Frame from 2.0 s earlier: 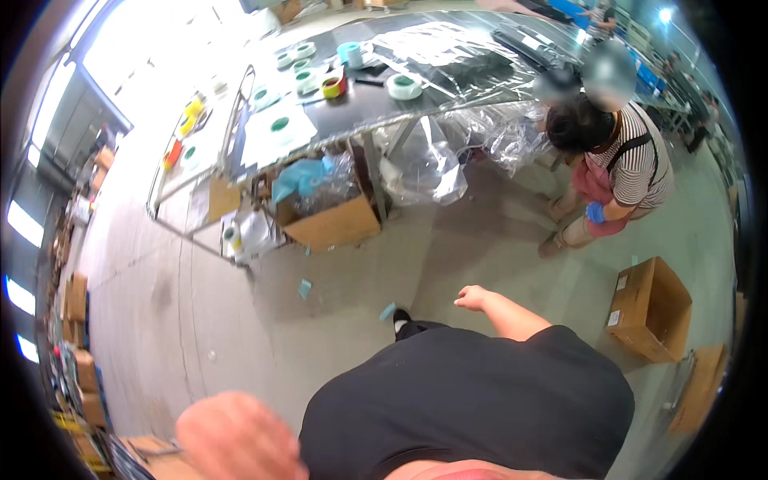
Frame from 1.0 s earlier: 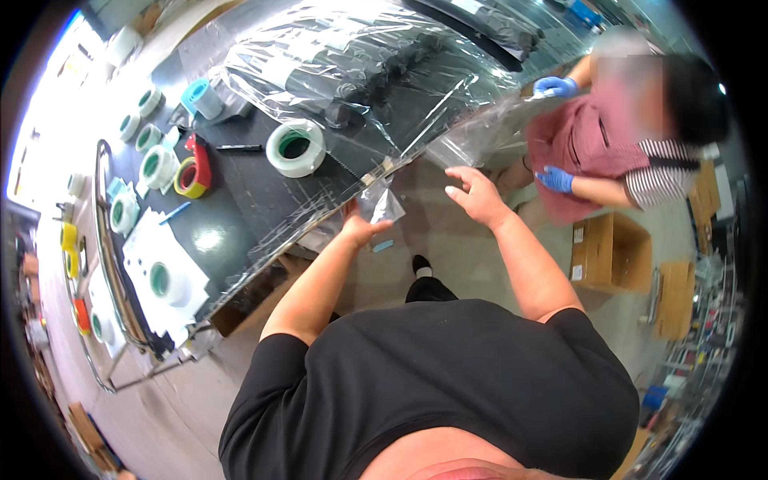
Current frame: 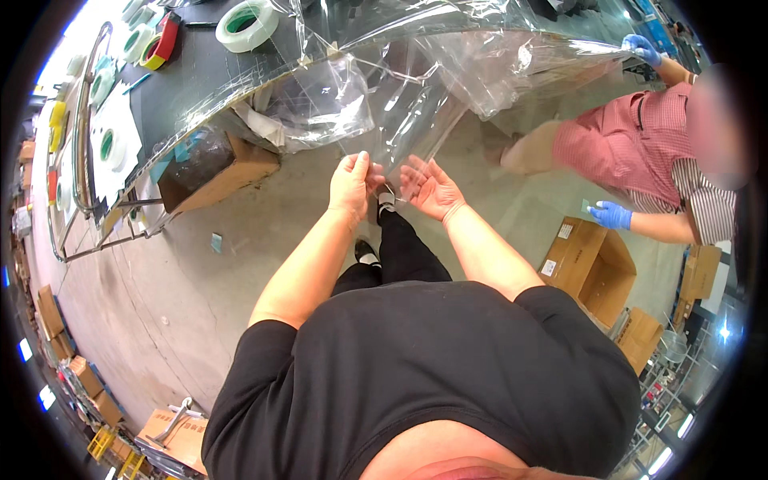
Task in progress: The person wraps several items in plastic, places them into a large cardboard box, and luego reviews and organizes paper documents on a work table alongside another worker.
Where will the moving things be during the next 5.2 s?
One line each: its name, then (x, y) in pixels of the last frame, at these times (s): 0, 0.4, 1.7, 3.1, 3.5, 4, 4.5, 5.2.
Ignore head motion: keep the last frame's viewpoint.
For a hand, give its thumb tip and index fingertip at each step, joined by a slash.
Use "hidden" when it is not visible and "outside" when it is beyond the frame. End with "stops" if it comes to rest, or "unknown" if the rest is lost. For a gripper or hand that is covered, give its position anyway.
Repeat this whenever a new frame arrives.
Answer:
clear plastic sheet: (402, 78) (403, 92) (406, 73) (455, 21) (437, 19) outside outside outside
left hand: (364, 155)/(369, 158) (400, 214)/(401, 209) (391, 225)/(377, 174) (346, 191)/(344, 192) (335, 197)/(334, 204) (318, 192)/(321, 190) outside outside
right hand: (426, 160)/(410, 166) (431, 186)/(430, 185) (413, 220)/(418, 211) (497, 105)/(511, 115) (544, 118)/(540, 118) (603, 25)/(598, 25) unknown

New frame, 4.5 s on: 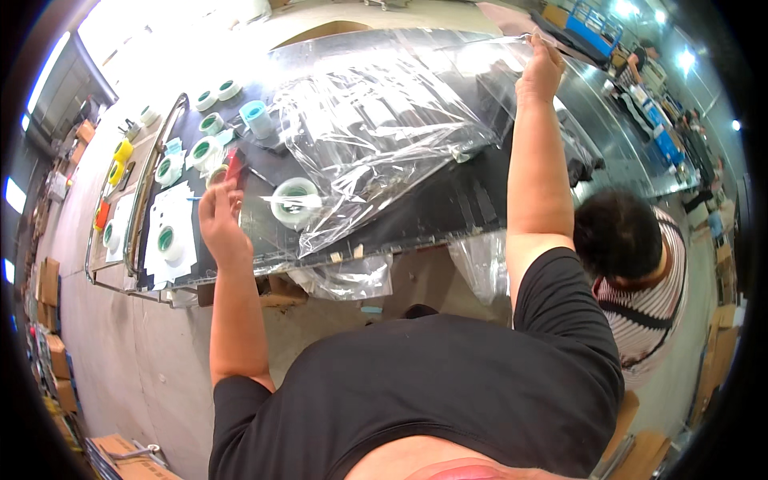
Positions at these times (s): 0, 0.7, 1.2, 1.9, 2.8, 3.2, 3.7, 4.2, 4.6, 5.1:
clear plastic sheet: (378, 138) (369, 131) (375, 135) (384, 138) (370, 122) stops
clear tape roll with green core: (170, 242) (170, 242) (170, 242) (170, 242) (170, 242) (170, 242) (174, 235) (192, 230) (197, 232) (177, 228)
left hand: (218, 190)/(222, 185) (279, 132)/(280, 126) (304, 102)/(283, 109) (335, 116)/(301, 109) (197, 245)/(189, 238) (176, 270)/(169, 258) (173, 262)/(166, 248) (173, 254)/(161, 231) (178, 256)/(169, 225) (180, 254)/(169, 222)
right hand: (539, 36)/(533, 35) (428, 62)/(440, 67) (425, 73)/(446, 70) (423, 90)/(442, 94) (433, 88)/(438, 74) (197, 243)/(190, 230) (184, 249)/(183, 238) (206, 254)/(198, 240) (211, 257)/(203, 240) (189, 252)/(182, 238)

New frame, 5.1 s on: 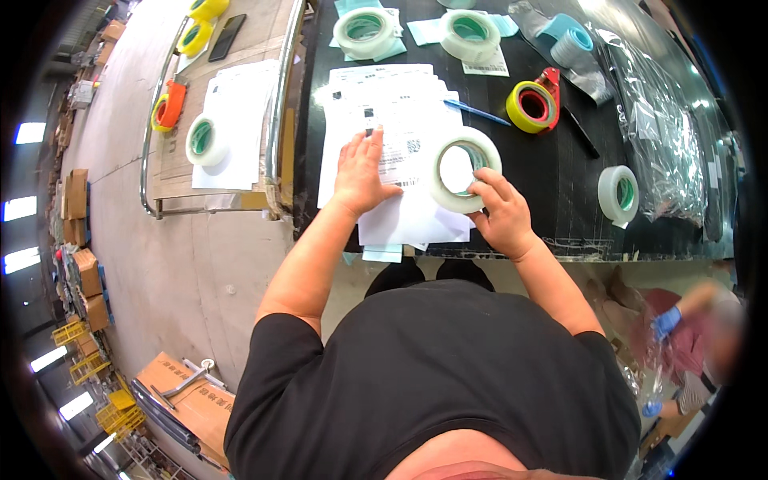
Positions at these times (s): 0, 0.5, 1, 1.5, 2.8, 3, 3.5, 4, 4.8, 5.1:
clear tape roll with green core: (463, 169) (433, 173) (429, 174) (425, 173) (433, 180) (433, 178) (434, 179) (431, 179) (457, 165) (468, 168)
left hand: (396, 188)/(376, 128) (332, 180)/(319, 151) (374, 160)/(367, 132) (410, 159)/(406, 137) (368, 165)/(342, 130) (369, 162)/(343, 129) (371, 161)/(340, 129) (366, 156)/(348, 128) (356, 147)/(338, 124) (357, 144)/(351, 129)
right hand: (470, 211)/(473, 190) (456, 206)/(445, 187) (447, 209)/(438, 188) (442, 216)/(425, 188) (457, 209)/(448, 193) (456, 210)/(448, 193) (457, 210)/(448, 193) (453, 211)/(446, 195) (466, 207)/(470, 186) (473, 212)/(478, 190)

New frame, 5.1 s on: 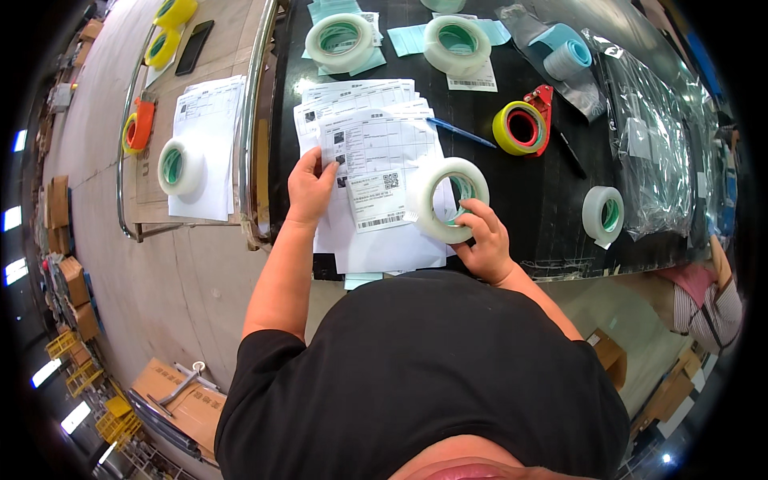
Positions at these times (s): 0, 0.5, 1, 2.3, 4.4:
clear tape roll with green core: (451, 199) (444, 217) (437, 234) (503, 237) (511, 235)
printed order sheet: (384, 186) (418, 204) (406, 205) (472, 189) (467, 186)
shipping labels with QR code: (379, 199) hidden hidden (406, 262) (401, 250)
left hand: (336, 165)/(329, 148) (378, 242)/(384, 242) (374, 244)/(367, 216) (449, 214)/(441, 190) (383, 227)/(384, 196)
right hand: (454, 238)/(460, 221) (442, 252)/(441, 244) (444, 253)/(437, 241) (507, 269)/(510, 258) (420, 278)/(413, 252)

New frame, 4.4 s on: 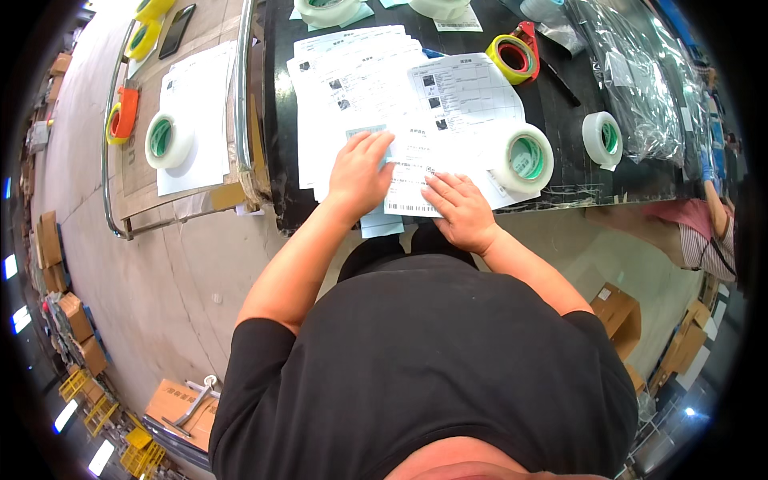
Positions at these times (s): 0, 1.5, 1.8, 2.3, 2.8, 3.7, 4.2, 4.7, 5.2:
shipping labels with QR code: (413, 190) (409, 192) (459, 185) (462, 191) (461, 195) (460, 192) (461, 192) (451, 193) (474, 203)
light blue label strip: (377, 198) (377, 198) (377, 198) (393, 183) (400, 199) (398, 207) (388, 194) (394, 172) (396, 167)
left hand: (391, 168)/(388, 133) (382, 197)/(360, 165) (402, 176)/(379, 146) (420, 176)/(392, 125) (418, 179)/(409, 116) (400, 159)/(378, 113) (377, 160)/(356, 108) (374, 152)/(365, 99) (369, 151)/(364, 100)
right hand: (437, 220)/(426, 191) (439, 204)/(432, 179) (475, 187)/(463, 178) (481, 190)/(465, 177) (480, 193)/(463, 180) (480, 192)/(464, 179) (480, 191)/(466, 177) (473, 195)/(461, 189) (499, 201)/(505, 195)

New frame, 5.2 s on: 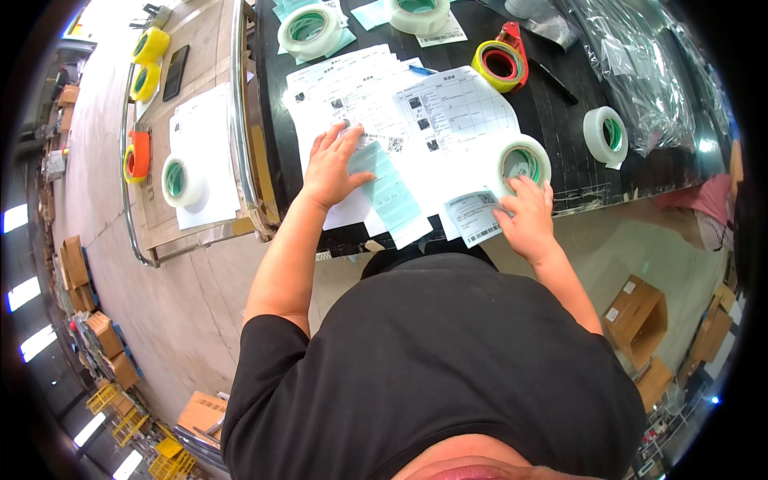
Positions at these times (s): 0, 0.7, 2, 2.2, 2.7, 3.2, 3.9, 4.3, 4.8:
clear tape roll with green core: (520, 168) (471, 157) (508, 157) (523, 148) (496, 158) stops
shipping labels with QR code: (475, 217) (443, 227) (479, 218) (510, 207) (476, 196) (462, 176) (485, 179) (525, 255) (528, 379)
light blue label strip: (390, 194) (415, 186) (380, 192) (439, 197) (467, 220) stops
left hand: (369, 176)/(357, 128) (391, 178)/(372, 129) (356, 186)/(353, 160) (417, 172)/(420, 148) (431, 140)/(421, 118) (449, 182)/(441, 154) (468, 173)/(456, 143) (485, 244)/(500, 220) (533, 353)/(533, 349)
right hand: (499, 214)/(505, 207) (472, 214)/(468, 214) (509, 210)/(507, 205) (529, 205)/(529, 198) (500, 202)/(499, 196) (490, 181)/(489, 161) (497, 216)/(524, 170) (508, 294)/(546, 286) (519, 397)/(541, 408)

